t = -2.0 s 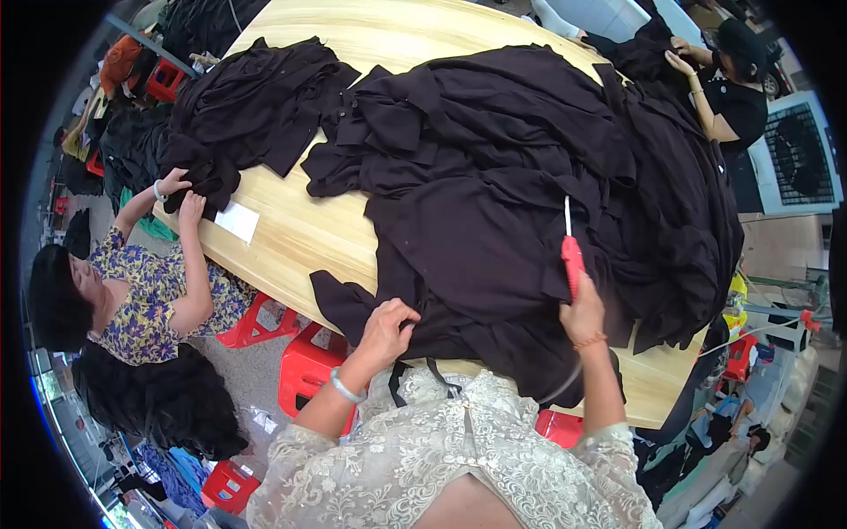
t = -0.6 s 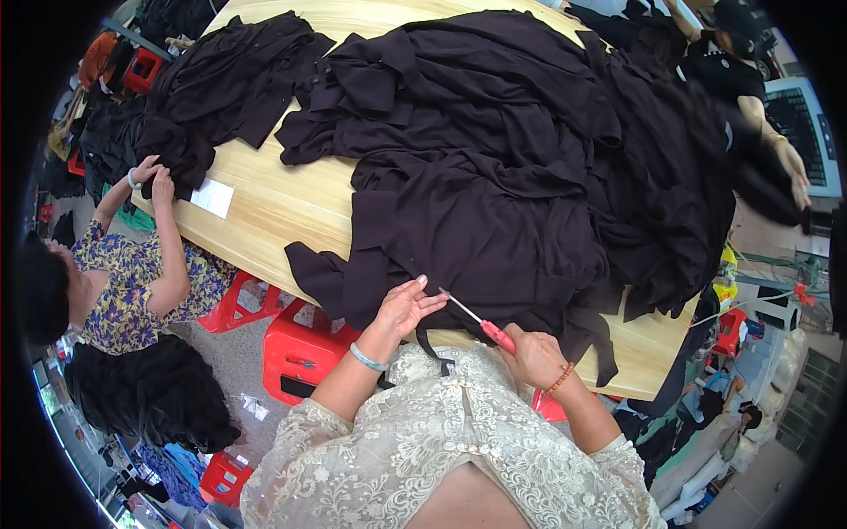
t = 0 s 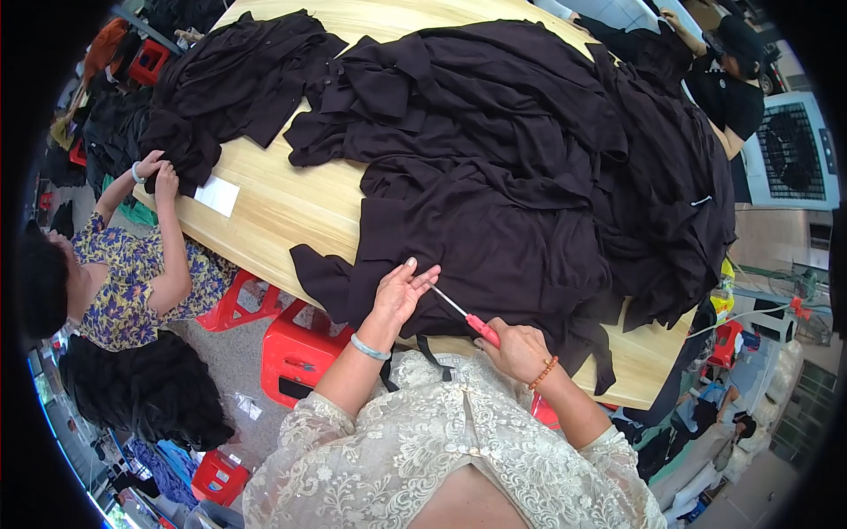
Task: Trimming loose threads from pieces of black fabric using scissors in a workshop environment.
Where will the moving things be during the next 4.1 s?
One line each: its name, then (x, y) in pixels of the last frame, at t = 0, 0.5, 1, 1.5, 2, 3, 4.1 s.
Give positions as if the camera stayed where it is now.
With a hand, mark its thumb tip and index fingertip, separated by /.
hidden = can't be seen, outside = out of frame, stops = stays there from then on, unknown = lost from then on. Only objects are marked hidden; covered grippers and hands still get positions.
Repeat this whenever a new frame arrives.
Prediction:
red-handled scissors: (478, 325) (474, 306) (496, 334) (495, 343) (499, 353) (484, 364) (480, 362)
left hand: (409, 258)/(412, 266) (405, 258)/(410, 268) (419, 331)/(404, 320) (423, 318)/(420, 314) (427, 321)/(425, 316) (395, 345)/(393, 336) (393, 323)/(393, 318)
right hand: (481, 343)/(496, 335) (477, 325)/(493, 319) (503, 352)/(508, 336) (504, 358)/(513, 345) (506, 373)/(515, 358) (496, 376)/(498, 360) (492, 380)/(495, 363)

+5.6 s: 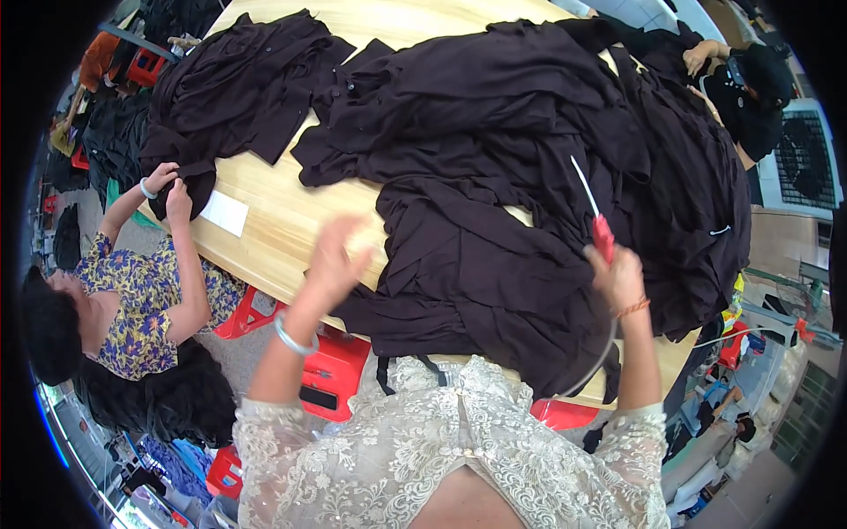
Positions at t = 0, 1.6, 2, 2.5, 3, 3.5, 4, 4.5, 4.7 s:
red-handled scissors: (601, 231) (580, 268) (536, 236) (731, 352) (552, 240) (582, 250) (625, 193) (584, 256) (587, 295)
black garment: (490, 278) (491, 255) (456, 269) (532, 411) (499, 255) (496, 264) (506, 265) (507, 261) (505, 272)
left hand: (372, 251)/(363, 218) (352, 218)/(353, 206) (320, 262)/(311, 238) (322, 526)/(314, 514) (418, 288)/(397, 262) (406, 291)/(400, 286) (406, 252)/(390, 223) (418, 306)/(423, 305) (402, 339)/(406, 331)
right hand: (586, 250)/(600, 264) (556, 303)/(576, 281) (538, 264)/(546, 257) (699, 365)/(701, 352) (528, 286)/(556, 251) (574, 285)/(577, 265) (591, 235)/(612, 216) (573, 291)/(585, 272) (586, 320)/(597, 312)

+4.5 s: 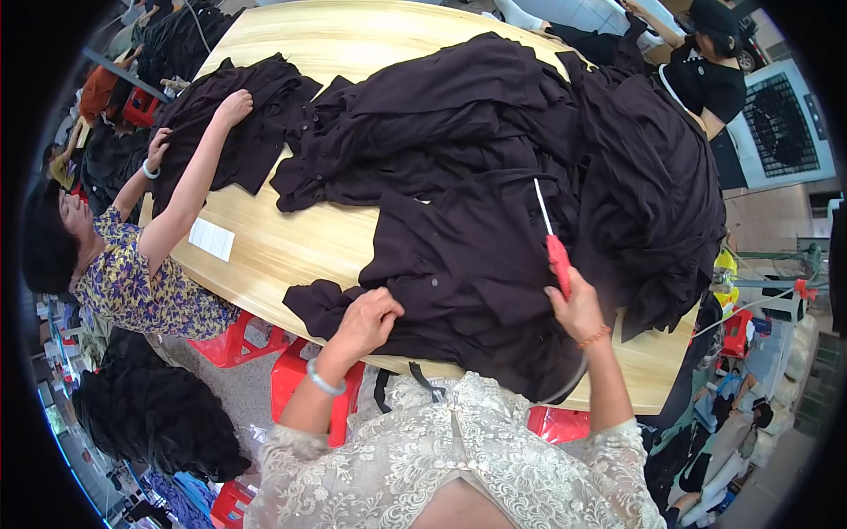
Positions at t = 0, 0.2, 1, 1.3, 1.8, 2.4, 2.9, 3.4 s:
red-handled scissors: (556, 253) (567, 295) (525, 363) (516, 361) (509, 352) (495, 324) (500, 320) (523, 351)
left hand: (392, 315)/(396, 313) (381, 350)/(384, 342) (456, 303)/(452, 308) (456, 302)/(451, 307) (427, 268)/(432, 268) (427, 272)/(426, 276) (418, 271)/(426, 276) (452, 327)/(441, 320)
right hand: (549, 289)/(559, 269) (568, 321)/(579, 311) (530, 382)/(539, 370) (521, 384)/(532, 368) (513, 368)/(518, 350) (499, 345)/(509, 335) (503, 340)/(511, 328) (527, 367)/(530, 352)

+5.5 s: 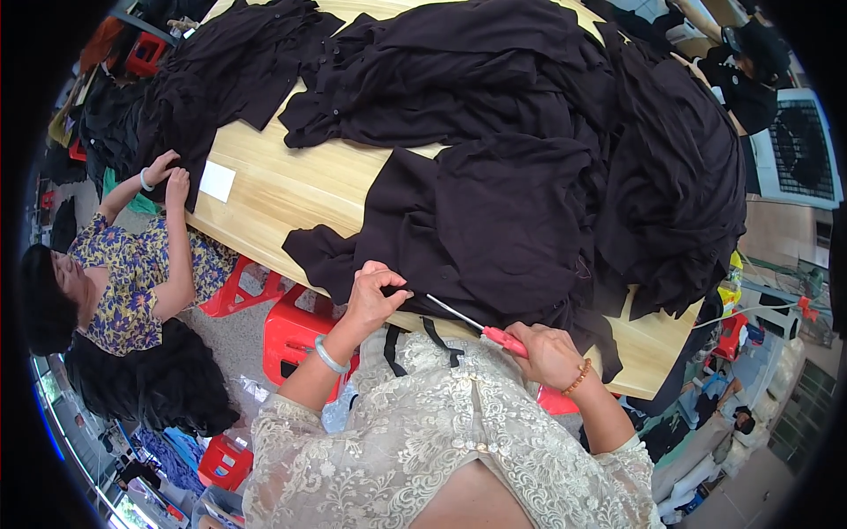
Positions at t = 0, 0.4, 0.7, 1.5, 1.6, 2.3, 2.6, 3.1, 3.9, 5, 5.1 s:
red-handled scissors: (495, 335) (493, 334) (484, 335) (631, 88) (592, 119) (539, 305) (535, 311) (536, 307) (522, 306) (505, 277) (513, 283)
black garment: (496, 231) (494, 231) (501, 222) (524, 26) (504, 36) (491, 46) stops
black garment: hidden hidden hidden (496, 235) (496, 235) (495, 271) (485, 267) (495, 262) (494, 258) (491, 251) (493, 249)
left hand: (404, 295)/(399, 284) (414, 296)/(412, 288) (411, 278)/(405, 271) (249, 47)/(240, 36) (312, 97)/(301, 76) (376, 299)/(380, 287) (424, 276)/(403, 243) (415, 162)/(415, 165) (436, 233)/(440, 239) (429, 219)/(435, 228) (432, 226)/(439, 237)
right hand: (510, 353)/(513, 334) (508, 356)/(515, 339) (499, 351)/(498, 334) (629, 110)/(635, 91) (598, 146)/(607, 130) (553, 321)/(553, 308) (550, 326)/(548, 314) (547, 322)/(546, 310) (532, 320)/(535, 312) (507, 300)/(518, 292) (515, 302)/(525, 294)

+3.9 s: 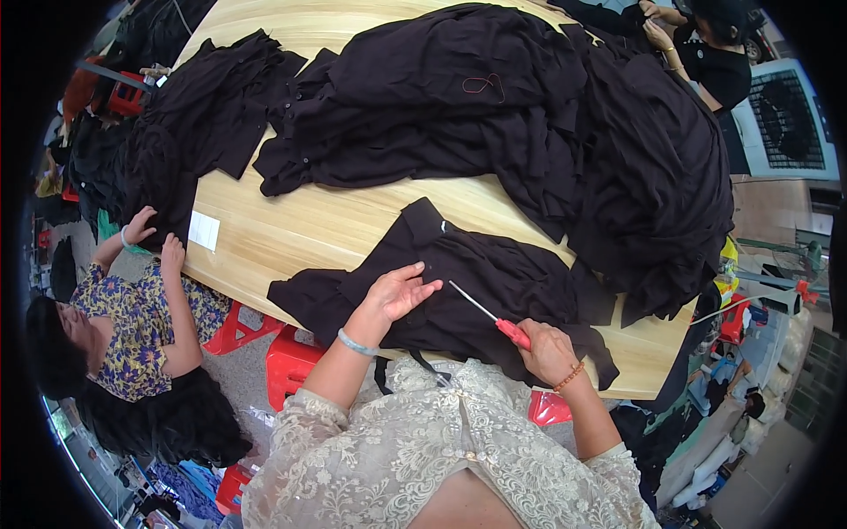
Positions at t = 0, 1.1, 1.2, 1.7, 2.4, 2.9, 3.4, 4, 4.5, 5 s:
red-handled scissors: (508, 328) (489, 302) (497, 307) (495, 348) (498, 337) (495, 348) (483, 356) (500, 345) (438, 290) (495, 336)
left hand: (418, 264)/(423, 269) (410, 251)/(417, 259) (413, 258)/(421, 268) (421, 288)/(422, 291) (411, 304)/(412, 300) (406, 328)/(397, 315) (410, 327)/(406, 321) (417, 316)/(418, 312) (404, 322)/(400, 314) (410, 310)/(408, 306)
right hand: (519, 341)/(522, 333) (492, 324)/(503, 315) (500, 326)/(510, 316) (503, 367)/(513, 355) (504, 358)/(514, 348) (507, 364)/(510, 350) (501, 374)/(503, 359) (497, 365)/(499, 342) (443, 312)/(450, 303) (500, 353)/(507, 339)

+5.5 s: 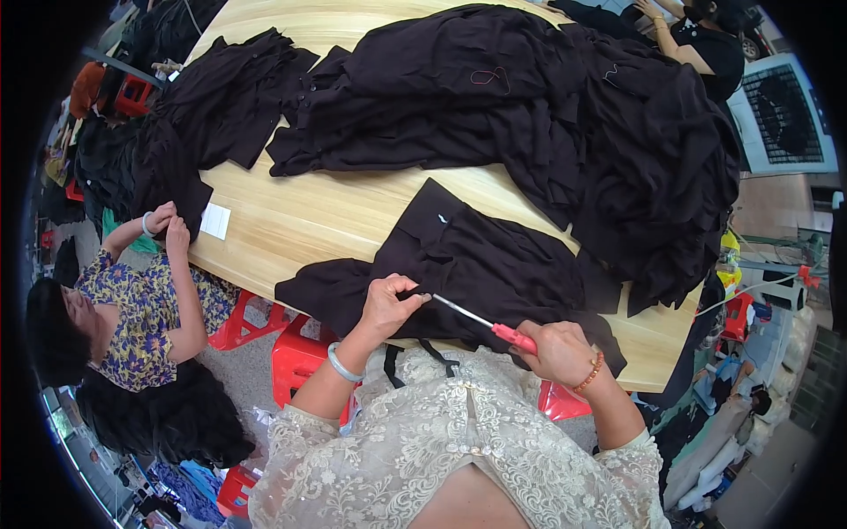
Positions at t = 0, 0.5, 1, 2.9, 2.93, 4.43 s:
red-handled scissors: (506, 333) (493, 339) hidden (584, 263) (592, 254) (516, 274)
black garment: (490, 271) (488, 270) (505, 91) (465, 70) stops
black garment: (322, 292) (322, 292) (322, 292) (445, 294) (447, 293) (474, 231)
left hand: (424, 298)/(418, 296) (399, 272)/(405, 261) (239, 44)/(236, 26) (311, 271)/(329, 257) (301, 257)/(319, 243) (436, 219)/(441, 227)
right hand: (518, 351)/(524, 338) (501, 359)/(499, 340) (614, 190)/(614, 166) (577, 301)/(576, 282) (589, 293)/(587, 274) (518, 291)/(531, 286)

